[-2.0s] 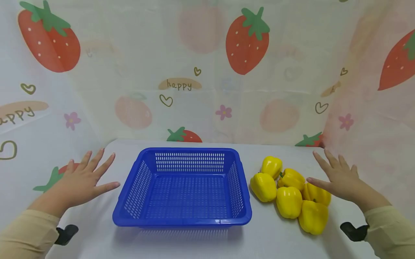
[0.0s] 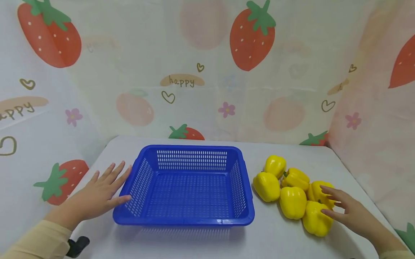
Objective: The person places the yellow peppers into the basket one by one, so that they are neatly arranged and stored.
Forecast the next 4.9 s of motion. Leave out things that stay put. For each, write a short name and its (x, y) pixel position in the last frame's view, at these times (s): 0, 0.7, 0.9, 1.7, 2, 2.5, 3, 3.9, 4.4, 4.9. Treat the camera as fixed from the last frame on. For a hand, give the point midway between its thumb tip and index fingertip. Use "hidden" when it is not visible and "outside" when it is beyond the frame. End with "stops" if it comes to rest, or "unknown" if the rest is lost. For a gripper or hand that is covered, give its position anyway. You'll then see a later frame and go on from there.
yellow bell pepper: (317, 219) (317, 219) (318, 218) (317, 218) (317, 218) (317, 217) (321, 212) (310, 186) (282, 169) (252, 155)
left hand: (135, 179) (140, 185) (141, 187) unknown
right hand: (308, 193) (308, 204) (309, 205) (308, 209) (307, 210) (310, 211) (314, 206) (303, 181) (278, 164) (250, 151)

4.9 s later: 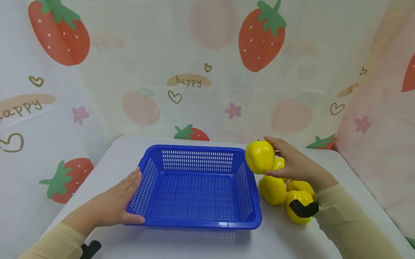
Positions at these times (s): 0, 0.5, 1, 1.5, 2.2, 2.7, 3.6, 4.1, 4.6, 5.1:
yellow bell pepper: (260, 157) (233, 153) (209, 153) (188, 157) (172, 169) (168, 174) (169, 179) (170, 174) stops
right hand: (257, 153) (232, 149) (208, 150) (188, 154) (173, 166) (169, 171) (170, 173) (172, 172) (173, 171) (176, 164)

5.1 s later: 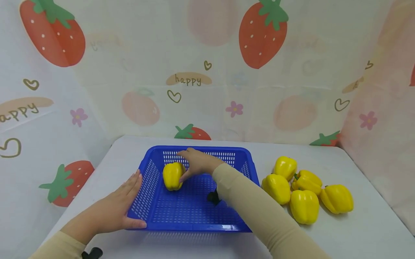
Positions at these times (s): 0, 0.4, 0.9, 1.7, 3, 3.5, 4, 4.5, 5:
right hand: (178, 165) (183, 158) (197, 148) (247, 141) (304, 166) (318, 171) (329, 176) (330, 183) (325, 189)

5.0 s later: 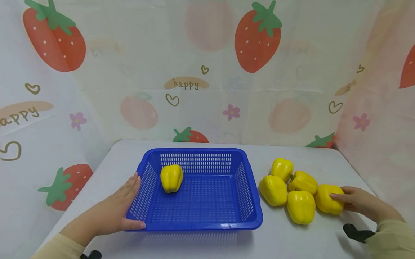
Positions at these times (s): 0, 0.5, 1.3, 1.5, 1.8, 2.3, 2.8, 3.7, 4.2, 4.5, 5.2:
yellow bell pepper: (330, 199) (330, 199) (332, 198) (333, 193) (330, 185) (314, 168) (287, 159) (222, 165) (198, 173) (190, 179) (181, 194)
right hand: (320, 189) (322, 189) (323, 187) (323, 182) (321, 175) (305, 160) (278, 151) (218, 159) (195, 167) (187, 172) (178, 186)

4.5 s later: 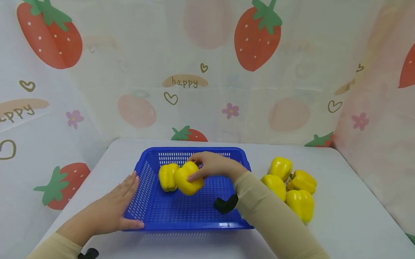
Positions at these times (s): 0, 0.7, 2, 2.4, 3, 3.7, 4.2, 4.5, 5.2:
yellow bell pepper: (189, 178) (179, 194) (184, 204) (180, 205) (173, 208) (169, 211) stops
right hand: (185, 171) (176, 185) (181, 194) (179, 194) (175, 195) (176, 199) (174, 200) (175, 197) (176, 185)

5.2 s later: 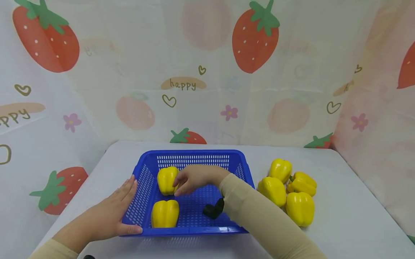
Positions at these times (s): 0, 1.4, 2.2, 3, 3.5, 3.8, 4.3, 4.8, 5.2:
right hand: (175, 188) (223, 161) (266, 163) (294, 178) (301, 187) (300, 194) (298, 197) (297, 197) (294, 198)

